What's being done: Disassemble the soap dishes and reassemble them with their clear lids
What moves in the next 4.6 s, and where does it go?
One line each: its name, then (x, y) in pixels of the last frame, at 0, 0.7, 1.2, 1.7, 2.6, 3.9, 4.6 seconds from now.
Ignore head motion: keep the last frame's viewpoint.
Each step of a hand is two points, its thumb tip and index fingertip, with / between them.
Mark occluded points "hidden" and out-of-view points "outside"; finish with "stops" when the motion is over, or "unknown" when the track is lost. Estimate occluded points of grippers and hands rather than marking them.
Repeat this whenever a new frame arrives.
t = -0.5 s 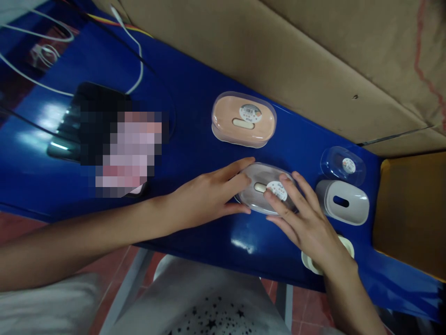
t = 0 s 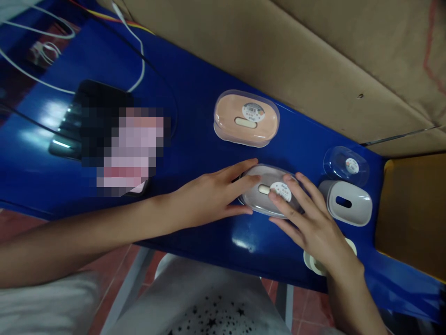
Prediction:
grey soap dish with clear lid: (269, 191) (271, 190) (272, 191) (272, 190) (295, 140) stops
grey slotted soap dish tray: (347, 203) (347, 203) (347, 203) (347, 203) (347, 203) (309, 203) (271, 202)
cream soap dish base: (328, 257) (328, 257) (328, 257) (328, 257) (328, 257) (274, 209) hidden
left hand: (250, 209)/(259, 182) (253, 208)/(271, 171) (249, 205)/(270, 171) (249, 203)/(271, 171) (249, 208)/(267, 196) (248, 212)/(266, 192) (246, 214)/(268, 187)
right hand: (276, 217)/(270, 194) (277, 216)/(276, 192) (279, 217)/(276, 195) (279, 216)/(276, 193) (337, 208)/(348, 182) (304, 225)/(320, 185) (268, 223)/(271, 194)

